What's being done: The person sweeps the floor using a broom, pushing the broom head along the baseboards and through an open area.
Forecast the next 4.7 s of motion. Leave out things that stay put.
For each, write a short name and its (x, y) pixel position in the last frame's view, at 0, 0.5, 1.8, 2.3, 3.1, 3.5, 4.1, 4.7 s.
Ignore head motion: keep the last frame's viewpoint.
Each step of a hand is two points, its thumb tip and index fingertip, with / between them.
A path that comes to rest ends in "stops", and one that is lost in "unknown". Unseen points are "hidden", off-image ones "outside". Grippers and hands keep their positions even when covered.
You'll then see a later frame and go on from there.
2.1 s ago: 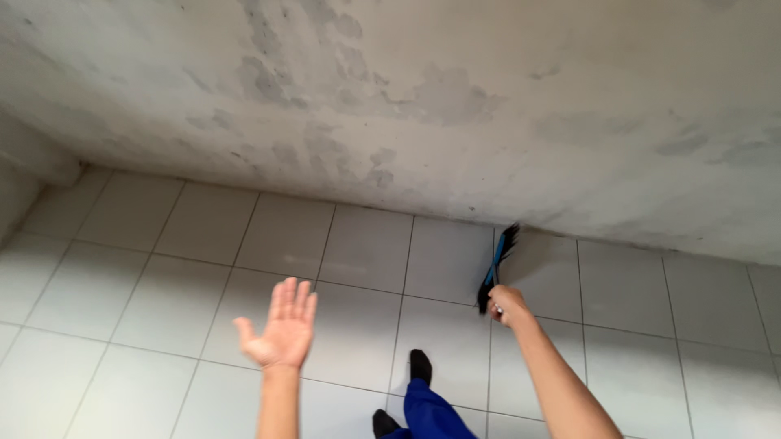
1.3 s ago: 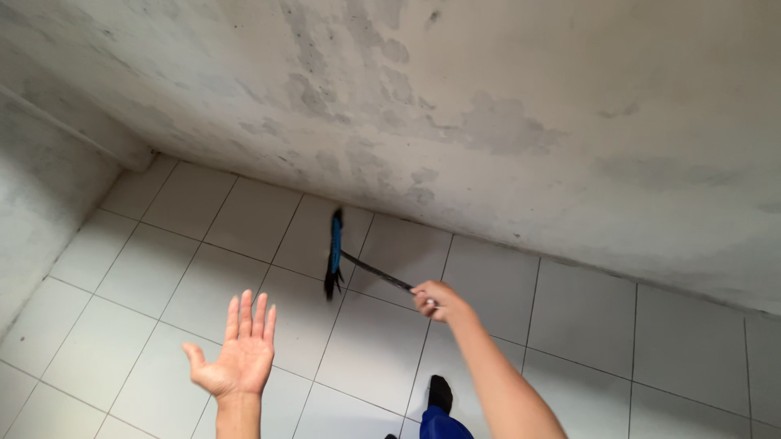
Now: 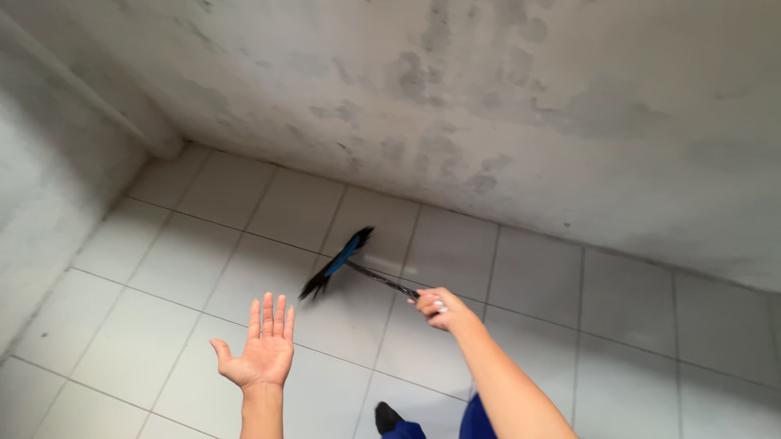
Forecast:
blue and black broom: (345, 260) (479, 234) (480, 238) (429, 234) (384, 204) (422, 209) (278, 229) (388, 194)
left hand: (208, 341)/(259, 300) (273, 301)/(313, 268) (288, 293)/(325, 264) (214, 303)/(257, 272) (204, 282)/(250, 255) (180, 316)/(227, 287) (175, 314)/(220, 283) (184, 306)/(227, 277)
right hand: (419, 290)/(414, 297) (532, 285)/(535, 292) (509, 271)/(511, 277) (431, 276)/(430, 279) (439, 238)/(442, 241) (428, 243)/(427, 249) (355, 252)/(358, 255) (411, 239)/(414, 242)

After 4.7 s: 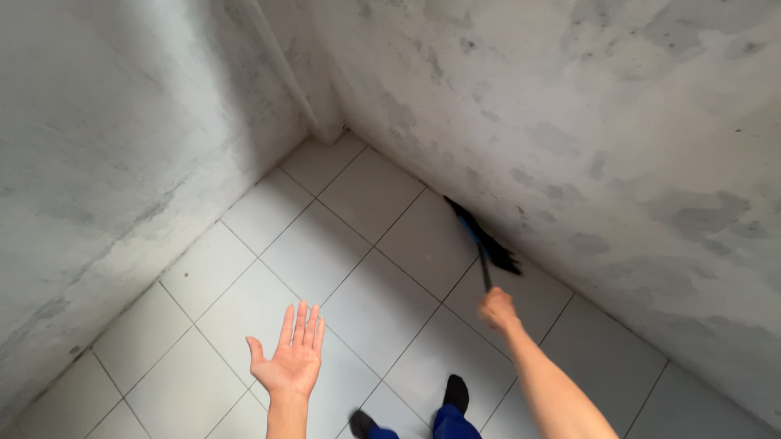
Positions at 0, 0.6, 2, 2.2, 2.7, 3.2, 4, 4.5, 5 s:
blue and black broom: (478, 241) (333, 254) (377, 191) (445, 163) (380, 200) (414, 175) (289, 259) (399, 197) (263, 300)
left hand: (245, 331)/(293, 303) (218, 303)/(269, 275) (218, 277)/(256, 242) (227, 279)/(264, 245) (217, 308)/(252, 270) (236, 280)/(272, 248) (145, 378)/(185, 330) (151, 383)/(187, 334) outside/(163, 384)
right hand: (486, 300)/(489, 304) (409, 303)/(408, 310) (455, 215)/(454, 219) (475, 197)/(480, 206) (409, 234)/(419, 244) (474, 199)/(481, 207) (349, 263)/(353, 269) (423, 211)/(430, 216) (311, 323)/(321, 322)

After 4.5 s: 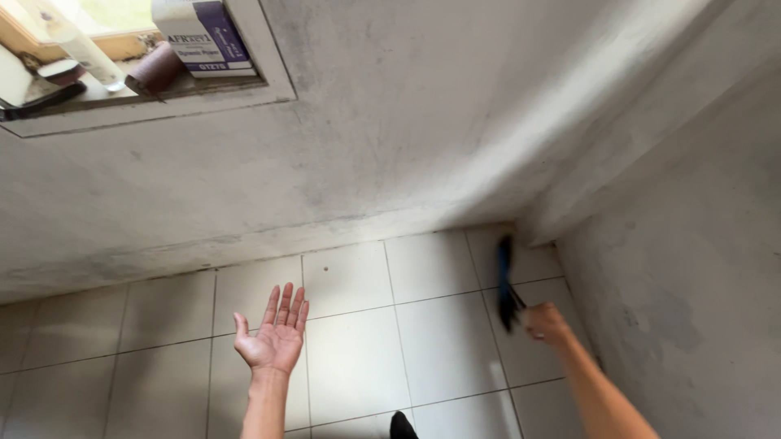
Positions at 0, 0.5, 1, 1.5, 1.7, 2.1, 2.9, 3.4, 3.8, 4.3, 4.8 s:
blue and black broom: (506, 285) (333, 288) (401, 261) (415, 297) (343, 314) (449, 278) (446, 314) (433, 320) (576, 364) (378, 361) (582, 392)
left hand: (232, 311)/(278, 286) (181, 345)/(234, 314) (237, 303)/(282, 282) (247, 328)/(289, 300) (241, 349)/(285, 317) (283, 345)/(326, 315) (239, 389)/(291, 348) (270, 391)/(322, 355) (291, 400)/(339, 366) (265, 437)/(318, 393) outside/(390, 414)
right hand: (521, 314)/(524, 323) (359, 339)/(366, 343) (493, 309)/(489, 308) (427, 359)/(430, 368) (411, 356)/(412, 365) (513, 340)/(514, 343) (452, 377)/(452, 388) (528, 416)/(522, 406) (587, 423)/(587, 431) (455, 417)/(460, 423) outside

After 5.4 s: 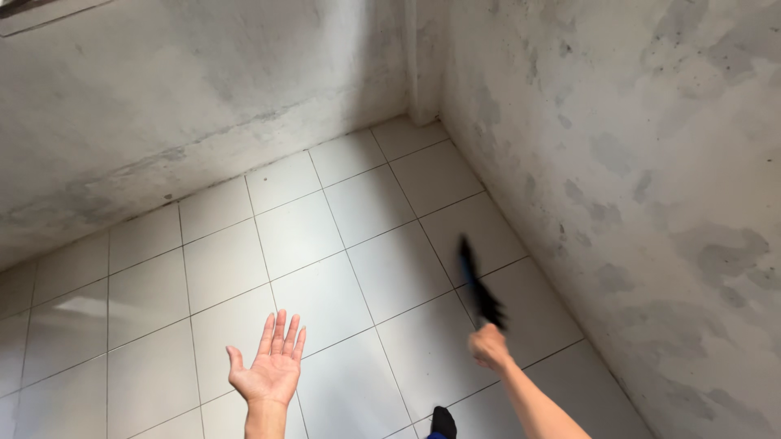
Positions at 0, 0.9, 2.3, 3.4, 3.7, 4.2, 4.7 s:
blue and black broom: (476, 287) (554, 328) outside outside outside outside outside
left hand: (227, 345)/(274, 315) (258, 334)/(307, 313) (323, 293)/(371, 294) (497, 343)/(531, 381) outside outside (595, 383)/(616, 421)
right hand: (477, 340)/(475, 345) (554, 376)/(547, 381) outside outside outside outside outside

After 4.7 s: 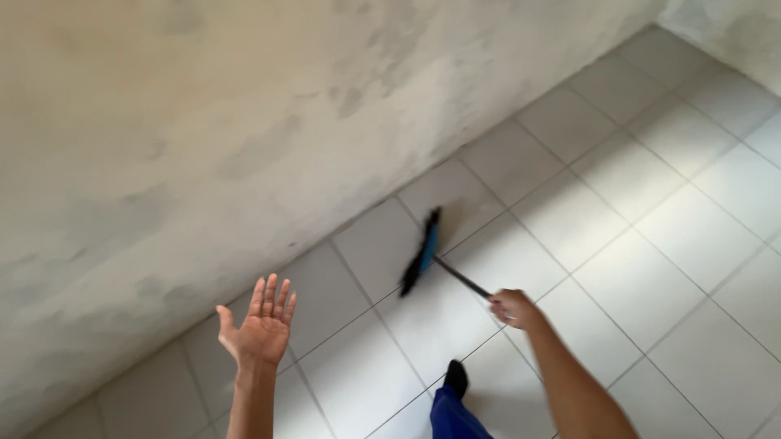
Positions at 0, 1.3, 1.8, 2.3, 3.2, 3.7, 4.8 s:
blue and black broom: (431, 255) (441, 207) (617, 243) (447, 172) (683, 243) (546, 139) (649, 155)
left hand: (218, 312)/(264, 285) (295, 191)/(333, 189) (356, 143)/(392, 149) (356, 149)/(389, 154) (447, 93)/(479, 101) (471, 82)/(501, 89) (505, 45)/(530, 56)
right hand: (487, 296)/(491, 299) (480, 256)/(488, 261) (590, 289)/(588, 293) (474, 228)/(471, 229) (655, 280)/(651, 282) (566, 202)/(568, 205) (646, 204)/(644, 209)

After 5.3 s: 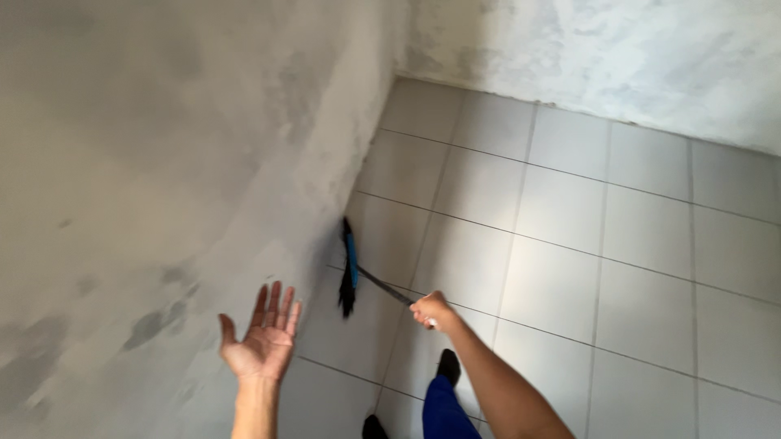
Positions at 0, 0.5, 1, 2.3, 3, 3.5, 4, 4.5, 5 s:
blue and black broom: (354, 267) (527, 250) (421, 203) (404, 161) (496, 160) (501, 105) (390, 112) (527, 100) (538, 84)
left hand: (218, 310)/(265, 285) (313, 225)/(353, 211) (278, 234)/(317, 218) (297, 156)/(331, 154) (349, 102)/(379, 104) (354, 86)/(382, 89) (342, 57)/(370, 67) (390, 17)/(416, 30) (422, 1)/(447, 16)
right hand: (410, 305)/(414, 309) (572, 282)/(574, 287) (474, 260)/(474, 263) (454, 224)/(453, 226) (548, 205)/(549, 211) (531, 171)/(527, 173) (430, 145)/(431, 147) (562, 132)/(561, 134) (546, 139)/(546, 142)

